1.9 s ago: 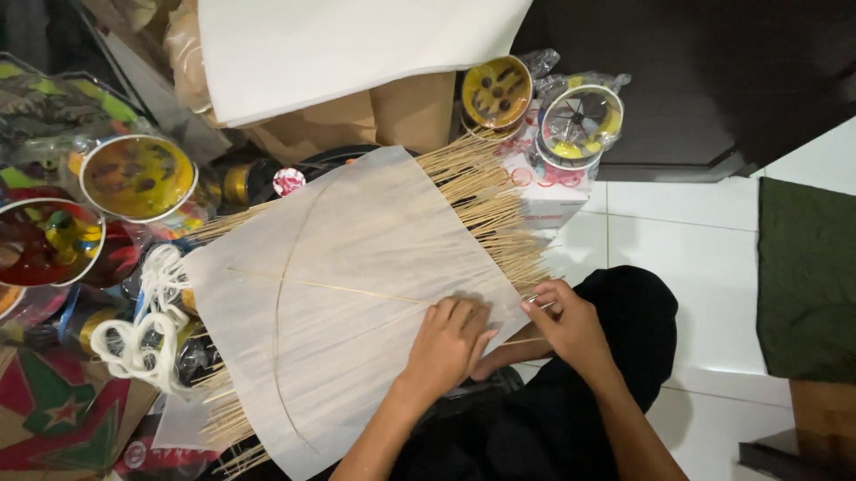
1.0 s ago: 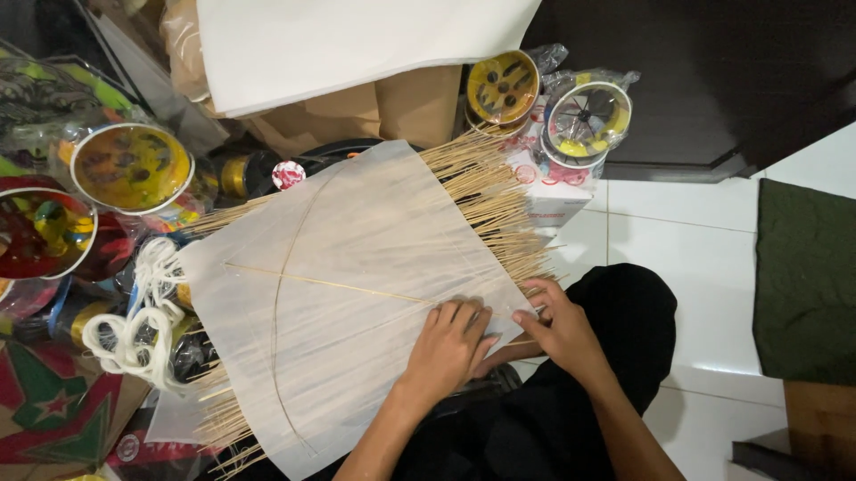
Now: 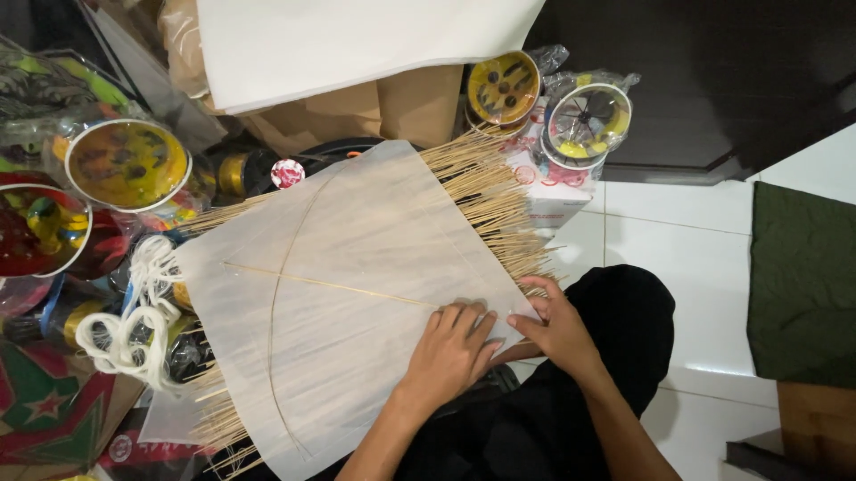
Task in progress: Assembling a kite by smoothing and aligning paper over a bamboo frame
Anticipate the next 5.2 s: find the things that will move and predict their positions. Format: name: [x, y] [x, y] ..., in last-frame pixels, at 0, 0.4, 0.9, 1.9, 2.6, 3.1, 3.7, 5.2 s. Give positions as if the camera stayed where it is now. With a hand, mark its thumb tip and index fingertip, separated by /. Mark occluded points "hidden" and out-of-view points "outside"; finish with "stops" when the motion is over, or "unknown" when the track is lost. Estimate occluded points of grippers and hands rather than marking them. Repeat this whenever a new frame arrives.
left hand: [500, 344]/[494, 312] [501, 346]/[492, 310] [504, 355]/[486, 312] [434, 338]/[407, 301] [427, 342]/[404, 293] [422, 339]/[407, 295] stops
right hand: [512, 326]/[520, 284] [512, 325]/[520, 281] [517, 326]/[520, 283] [515, 326]/[522, 282] [451, 317]/[440, 297] [436, 312]/[422, 299] [433, 316]/[418, 308] [481, 272]/[493, 244]

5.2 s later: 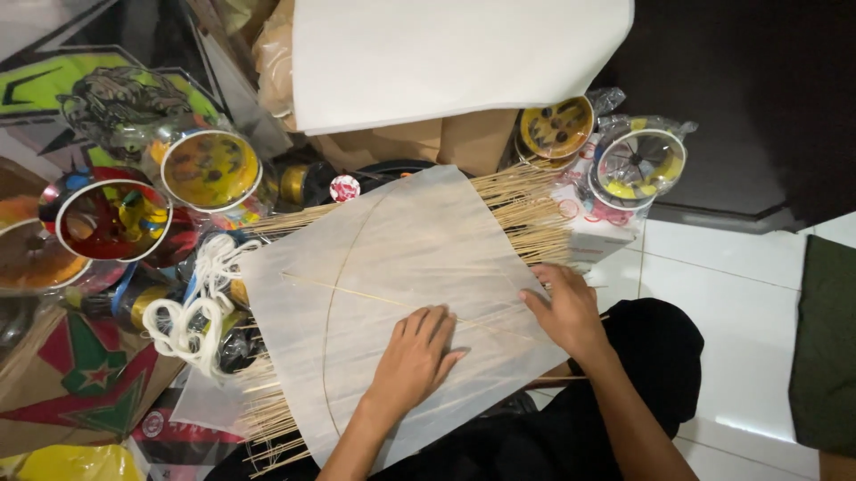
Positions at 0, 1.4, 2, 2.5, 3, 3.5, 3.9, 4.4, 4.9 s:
white paper kite with bamboo frame: [404, 307] [404, 310] [404, 311] [398, 313] [393, 309] [393, 314] [382, 320] [370, 318] [337, 312]
left hand: [465, 353]/[451, 314] [254, 271]/[215, 247] [279, 282]/[271, 283] [275, 279]/[267, 271] [269, 277]/[260, 265] [264, 283]/[255, 273] [247, 294]/[239, 275] [214, 297]/[203, 284] [140, 327]/[96, 299]
right hand: [523, 297]/[537, 272] [544, 312]/[562, 288] [544, 318]/[560, 292] [551, 328]/[565, 301] [560, 345]/[568, 317] [553, 350]/[561, 314] [551, 354]/[552, 315] [553, 343]/[558, 294] [553, 323]/[579, 272]

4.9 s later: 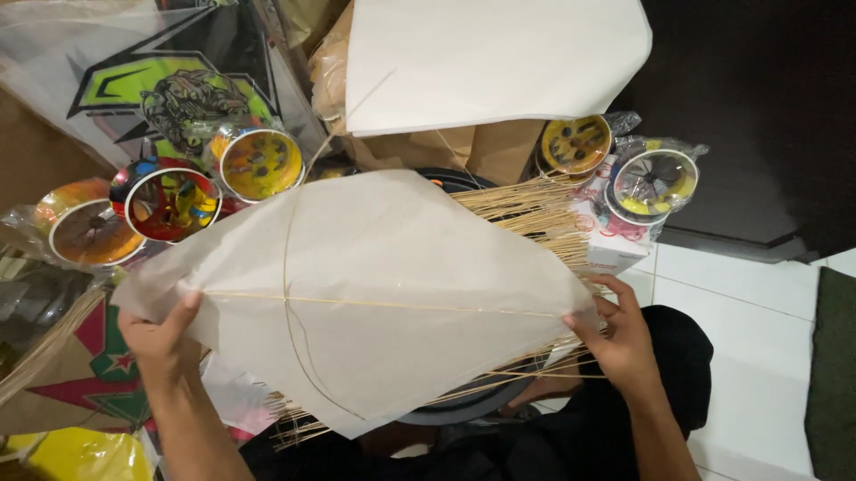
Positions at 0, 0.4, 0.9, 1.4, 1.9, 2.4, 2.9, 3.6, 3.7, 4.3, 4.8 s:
white paper kite with bamboo frame: [368, 299] [353, 271] [347, 171] [392, 173] [421, 264] [418, 309] [418, 324] [417, 327] stops
left hand: [193, 298]/[159, 271] [144, 315]/[107, 293] [106, 293]/[33, 246] [210, 297]/[193, 286] [277, 330]/[267, 322] [256, 383]/[286, 346] [245, 380]/[272, 338] [291, 346]/[284, 314] [337, 350]/[328, 311] [431, 371]/[405, 314] [420, 367]/[391, 315]
right hand: [566, 325]/[592, 279] [588, 307]/[630, 261] [619, 224]/[651, 207] [600, 244]/[637, 223] [571, 281]/[571, 260] [576, 309]/[555, 279] [575, 306]/[558, 286] [575, 289]/[573, 281] [559, 290]/[559, 285] [471, 330]/[463, 300] [487, 329]/[481, 297]

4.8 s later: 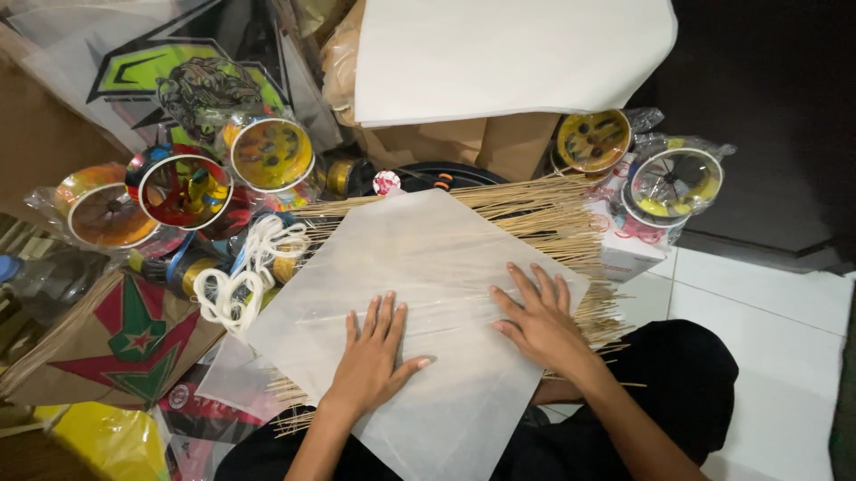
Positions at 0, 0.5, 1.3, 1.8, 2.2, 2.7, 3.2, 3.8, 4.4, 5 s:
left hand: [428, 359]/[401, 305] [423, 356]/[393, 304] [458, 353]/[434, 298] [423, 357]/[394, 304] [396, 355]/[367, 306] [377, 349]/[340, 309] [371, 357]/[332, 319] [347, 348]/[300, 320] [440, 359]/[418, 306] [401, 361]/[376, 310]
right hand: [497, 324]/[493, 291] [511, 321]/[507, 292] [483, 328]/[479, 294] [532, 322]/[528, 291] [566, 315]/[564, 287] [559, 314]/[564, 282] [559, 310]/[561, 281] [560, 308]/[567, 275] [440, 350]/[434, 304] [508, 334]/[506, 291]

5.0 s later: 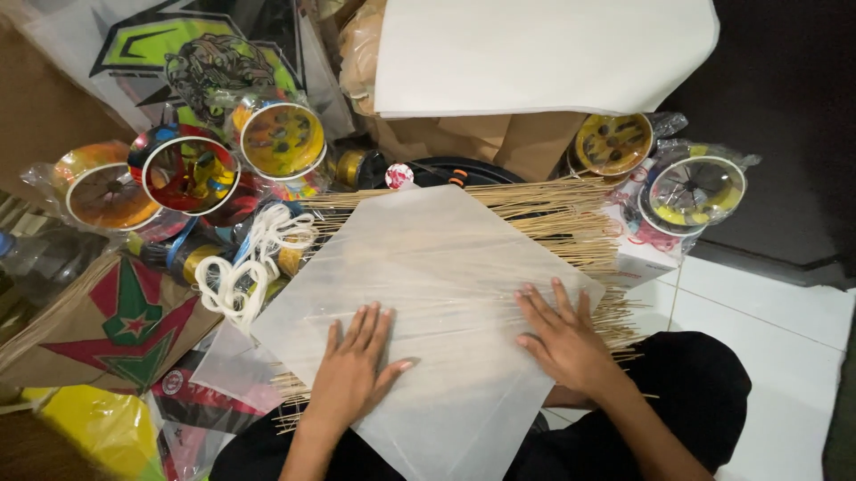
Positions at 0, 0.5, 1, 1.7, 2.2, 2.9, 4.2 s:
left hand: [408, 363]/[384, 310] [366, 353]/[331, 311] [339, 348]/[296, 321] [327, 340]/[294, 314] [447, 365]/[431, 312] [399, 362]/[372, 311] [384, 364]/[353, 316]
right hand: [519, 340]/[518, 295] [561, 327]/[565, 287] [560, 326]/[566, 283] [543, 328]/[551, 287] [448, 362]/[445, 310] [520, 341]/[522, 293] [531, 338]/[525, 295]

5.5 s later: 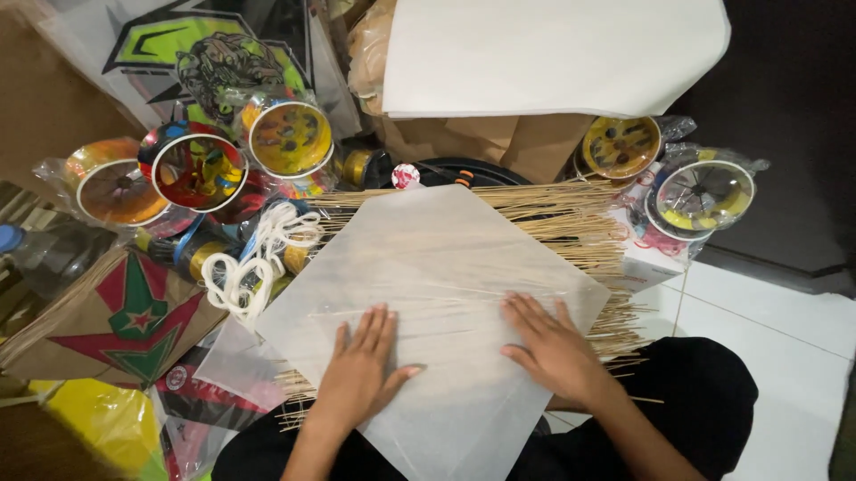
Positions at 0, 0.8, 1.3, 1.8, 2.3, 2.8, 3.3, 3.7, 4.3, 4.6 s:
left hand: [417, 369]/[388, 312] [396, 367]/[368, 314] [396, 367]/[367, 314] [476, 376]/[450, 316] [558, 357]/[556, 301] [558, 356]/[553, 307] [565, 352]/[563, 304] stops
right hand: [503, 349]/[505, 303] [559, 340]/[568, 295] [564, 331]/[575, 292] [535, 343]/[542, 302] [557, 334]/[565, 294] [561, 325]/[564, 291] [584, 318]/[595, 286] [576, 322]/[586, 287] [567, 328]/[574, 290] [566, 323]/[576, 289]

